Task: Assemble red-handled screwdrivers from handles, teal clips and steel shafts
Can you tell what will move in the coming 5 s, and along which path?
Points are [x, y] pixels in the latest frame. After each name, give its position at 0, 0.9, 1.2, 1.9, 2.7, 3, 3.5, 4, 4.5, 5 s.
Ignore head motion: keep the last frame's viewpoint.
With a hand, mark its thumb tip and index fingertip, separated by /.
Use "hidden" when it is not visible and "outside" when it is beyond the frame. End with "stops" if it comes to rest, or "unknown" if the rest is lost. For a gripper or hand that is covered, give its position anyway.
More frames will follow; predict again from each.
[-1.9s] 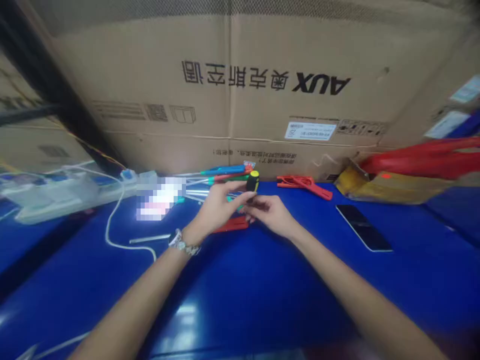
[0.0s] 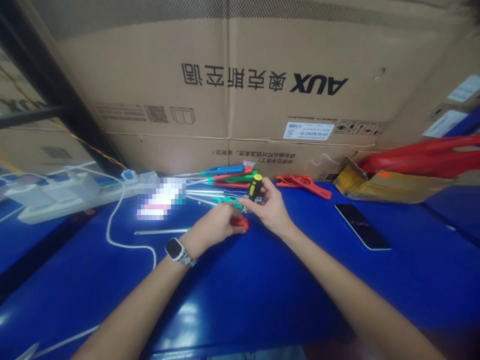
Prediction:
black and yellow screwdriver: [255, 190] [252, 190] [255, 191] [253, 191] [250, 188] [247, 190] [262, 183] [270, 214] [271, 219] [271, 219]
assembled red-handled tool with steel shaft: [237, 223] [233, 223] [235, 223] [235, 223] [234, 223] [234, 223] [235, 224] [228, 226] [247, 214] [264, 194]
left hand: [247, 229]/[244, 230] [247, 230]/[244, 230] [247, 230]/[243, 231] [247, 230]/[243, 231] [245, 230]/[243, 228] [245, 230]/[243, 230] [244, 228]/[242, 226] [222, 231]/[226, 224] [242, 219]/[249, 211] [239, 203]/[249, 193]
right hand: [238, 200]/[251, 192] [238, 200]/[243, 196] [238, 202]/[249, 198] [236, 202]/[246, 196] [243, 197]/[240, 195] [237, 204]/[245, 202] [252, 188]/[256, 198] [265, 214]/[274, 223] [247, 224]/[239, 209] [273, 202]/[266, 192]

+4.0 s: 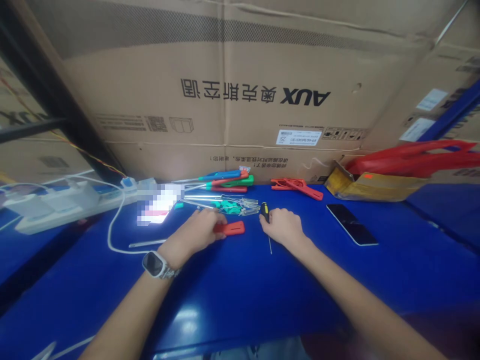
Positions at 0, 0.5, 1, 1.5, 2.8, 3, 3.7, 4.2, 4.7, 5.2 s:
assembled red-handled tool with steel shaft: [227, 229] [245, 216] [261, 197] [241, 190] [242, 194] stops
red handle shell: hidden hidden hidden hidden hidden hidden [287, 185] [266, 203] [220, 242] [228, 238]
red handle shell: [301, 187] [301, 187] [301, 187] [301, 187] [301, 187] [301, 187] [297, 181] [284, 198] [226, 230] [238, 213]
red handle shell: hidden hidden hidden hidden hidden hidden [290, 182] [271, 195] [218, 230] [227, 209]
left hand: [222, 234]/[225, 227] [241, 221]/[247, 213] [237, 206]/[246, 197] [210, 207]/[222, 199] [224, 208]/[233, 204] [240, 207]/[245, 207] [282, 188]/[284, 180] [275, 203]/[272, 183] [217, 241]/[220, 225] [221, 214]/[223, 209]
right hand: [262, 216]/[270, 225] [245, 226]/[237, 212] [269, 204]/[262, 195] [251, 195]/[246, 185] [262, 208]/[254, 202] [273, 206]/[265, 199] [300, 191]/[298, 179] [280, 209]/[276, 190] [227, 238]/[220, 225] [239, 218]/[231, 211]

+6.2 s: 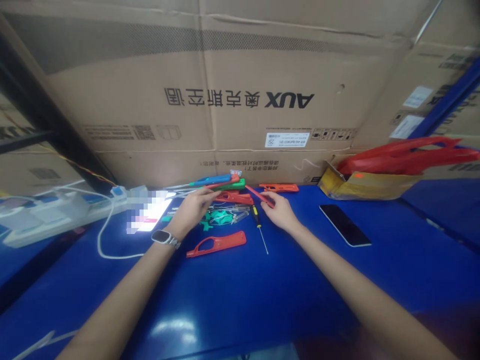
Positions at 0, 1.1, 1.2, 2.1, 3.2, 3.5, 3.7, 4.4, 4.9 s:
red handle shell: [219, 244] [219, 244] [219, 244] [219, 244] [207, 230] [219, 241] [218, 241] [212, 239] [212, 239]
red handle shell: [259, 195] [254, 199] [262, 200] [250, 207] stops
red handle shell: [223, 184] [228, 192] [219, 187] hidden [222, 196] [218, 196] [221, 197] [226, 197] [226, 197]
steel shaft with wire: hidden hidden hidden hidden hidden hidden [182, 218] [198, 220] [196, 209]
left hand: [215, 197]/[223, 192] [231, 198]/[234, 198] [244, 196]/[247, 196] [270, 193]/[273, 184] [202, 240]/[203, 228] [216, 252]/[216, 238] [215, 254]/[214, 236] [196, 221]/[202, 220] [194, 211]/[202, 208]
right hand: [263, 202]/[259, 195] [266, 201]/[260, 196] [274, 201]/[268, 196] [282, 193]/[279, 186] [244, 213]/[242, 215] [225, 203]/[228, 205] [227, 204]/[226, 204] [236, 224]/[234, 221] [234, 223]/[231, 215]

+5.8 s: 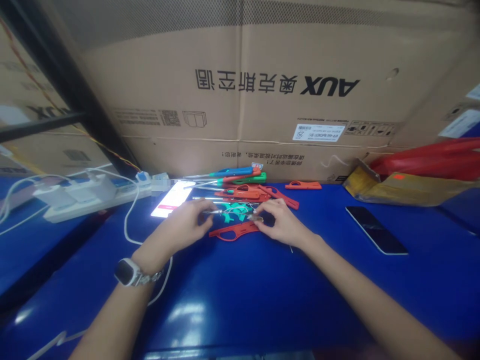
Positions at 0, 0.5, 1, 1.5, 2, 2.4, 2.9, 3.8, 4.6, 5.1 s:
steel shaft with wire: [211, 212] [210, 215] [213, 217] [212, 216] [212, 216] [211, 211] [211, 221] [182, 232] stops
left hand: [211, 217]/[216, 215] [215, 218]/[216, 221] [214, 222]/[217, 225] [215, 220]/[219, 223] [218, 221]/[221, 224] [218, 212]/[216, 220] [214, 225]/[215, 228] [237, 226]/[238, 229] [235, 223]/[234, 229] [238, 237]/[244, 235]
right hand: [257, 222]/[256, 220] [255, 220]/[253, 218] [253, 213]/[249, 211] [245, 224]/[246, 223] [243, 213]/[239, 213] [242, 219]/[238, 216] [245, 227]/[240, 224] [247, 221]/[242, 216] [246, 234]/[245, 236] [249, 236]/[244, 240]

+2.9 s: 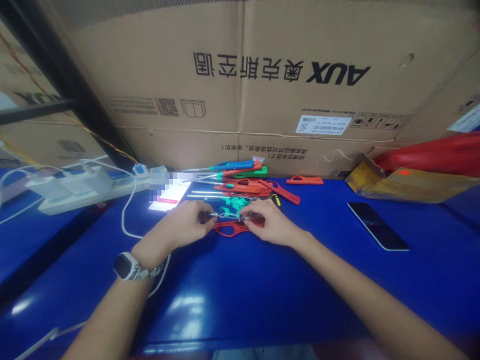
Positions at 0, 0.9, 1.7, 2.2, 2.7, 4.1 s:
red handle shell: [236, 228] [236, 228] [236, 232] [240, 231] [241, 229] [250, 227]
steel shaft with wire: [211, 215] [181, 226] [180, 223] [181, 223] [181, 225] [188, 229]
left hand: [214, 219]/[214, 222] [237, 220]/[238, 223] [235, 218]/[234, 223] [238, 232]/[244, 230] [236, 231]/[238, 231] [244, 234]/[239, 241]
right hand: [246, 222]/[240, 218] [248, 215]/[243, 210] [247, 228]/[245, 230] [249, 231]/[244, 235] [256, 236]/[244, 233] [260, 220]/[246, 216]

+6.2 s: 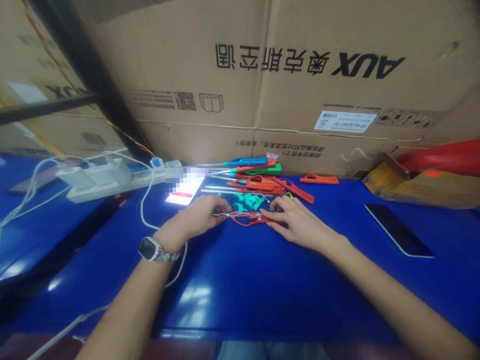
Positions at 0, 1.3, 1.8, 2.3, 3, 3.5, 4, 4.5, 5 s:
steel shaft with wire: [218, 214] [222, 211] [227, 210] [227, 213] stops
right hand: [269, 223]/[259, 215] [236, 214]/[233, 219] [238, 212]/[234, 213] [238, 214]/[233, 216] [238, 216]/[236, 220] [239, 216]/[236, 220] [238, 215]/[234, 218] [238, 213]/[238, 219] [247, 213]/[238, 209]

